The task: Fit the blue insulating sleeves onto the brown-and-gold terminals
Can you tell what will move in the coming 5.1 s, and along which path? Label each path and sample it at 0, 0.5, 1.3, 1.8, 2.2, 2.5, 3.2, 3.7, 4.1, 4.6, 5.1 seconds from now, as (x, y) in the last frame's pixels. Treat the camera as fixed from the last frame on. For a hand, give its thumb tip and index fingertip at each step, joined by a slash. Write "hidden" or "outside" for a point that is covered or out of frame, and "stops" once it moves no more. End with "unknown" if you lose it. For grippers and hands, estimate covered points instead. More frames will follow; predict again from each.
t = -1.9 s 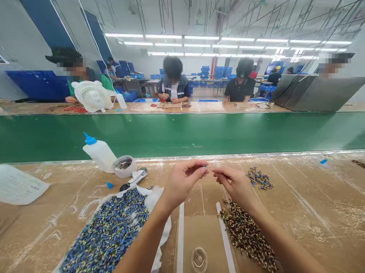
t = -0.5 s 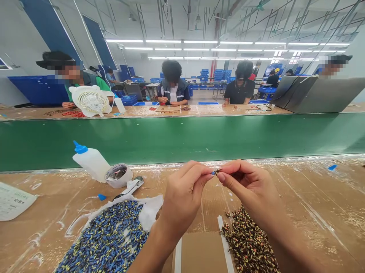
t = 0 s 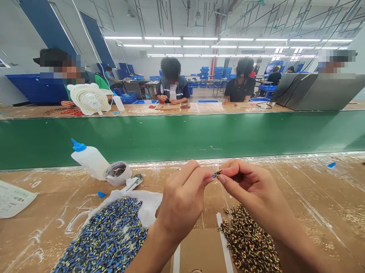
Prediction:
blue insulating sleeve: (214, 176) (213, 180) (212, 172) (211, 173) (211, 176) (210, 177) (210, 171) (208, 176) (207, 178) (207, 172) (208, 175)
brown-and-gold terminal: (218, 173) (216, 177) (217, 169) (214, 169) (214, 173) (213, 173) (213, 168) (210, 172) (210, 175) (212, 170) (212, 171)
left hand: (208, 175)/(212, 180) (207, 177)/(210, 186) (210, 176)/(217, 175) (208, 176)/(213, 184) (206, 176)/(213, 183) (207, 177)/(211, 184) (207, 175)/(212, 183) (203, 178)/(209, 189) (203, 179)/(209, 190) (209, 173)/(212, 191) (206, 172)/(207, 192)
right hand: (221, 176)/(222, 181) (219, 181)/(223, 188) (220, 171)/(217, 177) (217, 174)/(218, 181) (215, 174)/(217, 183) (214, 174)/(217, 184) (217, 168)/(218, 178) (214, 174)/(215, 184) (212, 177)/(213, 186) (221, 165)/(213, 172) (214, 177)/(207, 168)

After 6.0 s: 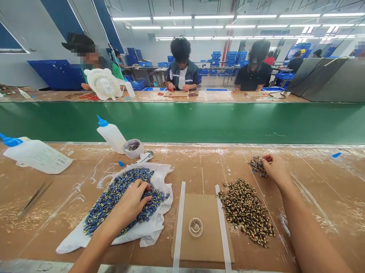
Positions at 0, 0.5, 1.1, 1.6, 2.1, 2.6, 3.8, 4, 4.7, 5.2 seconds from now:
thin wooden applicator stick: (196, 225) (196, 225) (196, 225) (196, 225) (196, 225) hidden (206, 183) stops
left hand: (151, 194)/(151, 192) (149, 187)/(144, 188) (170, 174)/(167, 182) (192, 177)/(195, 178) (194, 181)/(196, 182) (196, 182)/(202, 181) (204, 191)/(205, 191) stops
right hand: (263, 159)/(262, 160) (271, 158)/(269, 156) (232, 161)/(229, 161) (208, 183)/(206, 185) (195, 214)/(193, 213) (195, 224)/(196, 224) (209, 182)/(209, 182) (208, 182)/(208, 182) stops

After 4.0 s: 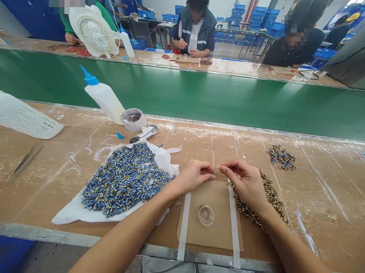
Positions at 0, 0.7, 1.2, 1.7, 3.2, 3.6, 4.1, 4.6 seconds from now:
blue insulating sleeve: (213, 176) (213, 175) (213, 176) (214, 175) (213, 176) (213, 173) (233, 130) (248, 120)
thin wooden applicator stick: (217, 170) (216, 170) (215, 170) (216, 171) (204, 212) (204, 212) (204, 212) hidden
left hand: (215, 177)/(214, 177) (215, 177)/(216, 177) (215, 177)/(215, 178) (215, 178)/(214, 179) (214, 178)/(215, 178) (215, 174)/(216, 174) (231, 131)/(241, 130) (247, 123)/(250, 129)
right hand: (223, 169)/(222, 169) (221, 170)/(220, 171) (221, 170)/(219, 171) (221, 172)/(220, 173) (240, 174)/(234, 171) (238, 169)/(237, 170) (264, 123)/(259, 119) (266, 118)/(261, 118)

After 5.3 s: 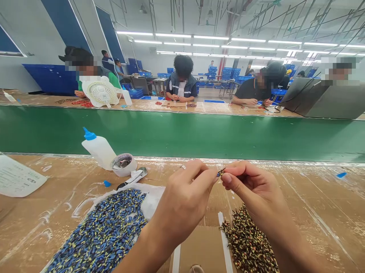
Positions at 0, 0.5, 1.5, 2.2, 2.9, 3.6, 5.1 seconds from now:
blue insulating sleeve: (218, 174) (214, 181) (216, 175) (218, 176) (217, 184) (219, 175) hidden
brown-and-gold terminal: (222, 171) (218, 179) (222, 173) (223, 175) (220, 182) (223, 172) hidden
left hand: (213, 179)/(220, 177) (209, 182)/(214, 183) (214, 179)/(218, 181) (212, 178)/(215, 188) (207, 183)/(210, 195) (216, 179)/(222, 189) (135, 230)/(132, 228)
right hand: (224, 178)/(225, 178) (220, 183)/(228, 190) (223, 178)/(226, 181) (225, 180)/(223, 176) (221, 183)/(227, 191) (226, 176)/(224, 179) (273, 183)/(273, 179)

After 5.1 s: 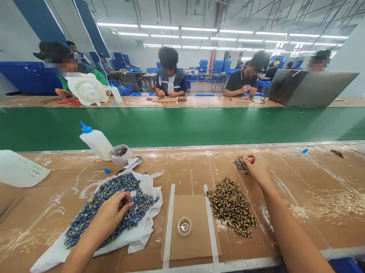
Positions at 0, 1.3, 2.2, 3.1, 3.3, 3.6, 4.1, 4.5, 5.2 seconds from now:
thin wooden applicator stick: (184, 224) (184, 224) (184, 224) hidden hidden hidden (186, 225) (187, 223) (197, 188)
left hand: (134, 202)/(131, 202) (191, 182)/(190, 185) (193, 189)/(192, 189) (194, 192)/(191, 190) (194, 193)/(191, 191) (195, 194)/(193, 193) stops
right hand: (245, 159)/(246, 158) (208, 193)/(204, 196) (204, 192)/(202, 191) (182, 221)/(182, 222) (183, 218)/(182, 220) (181, 222)/(181, 224) (185, 219)/(187, 223) (187, 213)/(190, 218) (200, 185)/(201, 184)

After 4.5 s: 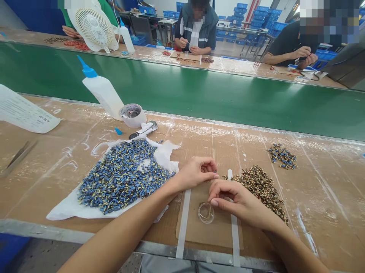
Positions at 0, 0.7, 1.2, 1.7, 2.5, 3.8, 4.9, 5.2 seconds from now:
blue insulating sleeve: hidden (217, 176) (217, 177) (216, 176) (215, 174) (221, 165) (221, 173) (222, 175)
brown-and-gold terminal: (225, 177) (225, 177) (225, 177) (225, 177) (225, 176) (228, 165) (225, 171) (226, 172)
thin wooden applicator stick: (209, 210) (222, 171) (221, 171) (220, 170) (203, 208) stops
left hand: (220, 177)/(217, 175) (220, 179)/(216, 177) (220, 179)/(215, 178) (220, 178)/(215, 176) (217, 176)/(216, 174) (222, 166)/(220, 167) (216, 171)/(217, 177) (217, 175)/(217, 180)
right hand: (212, 201)/(214, 206) (230, 170)/(229, 168) (227, 173)/(226, 171) (228, 173)/(227, 173) (231, 176)/(228, 177) (232, 167)/(229, 164) (226, 175)/(226, 180) (227, 175)/(228, 181)

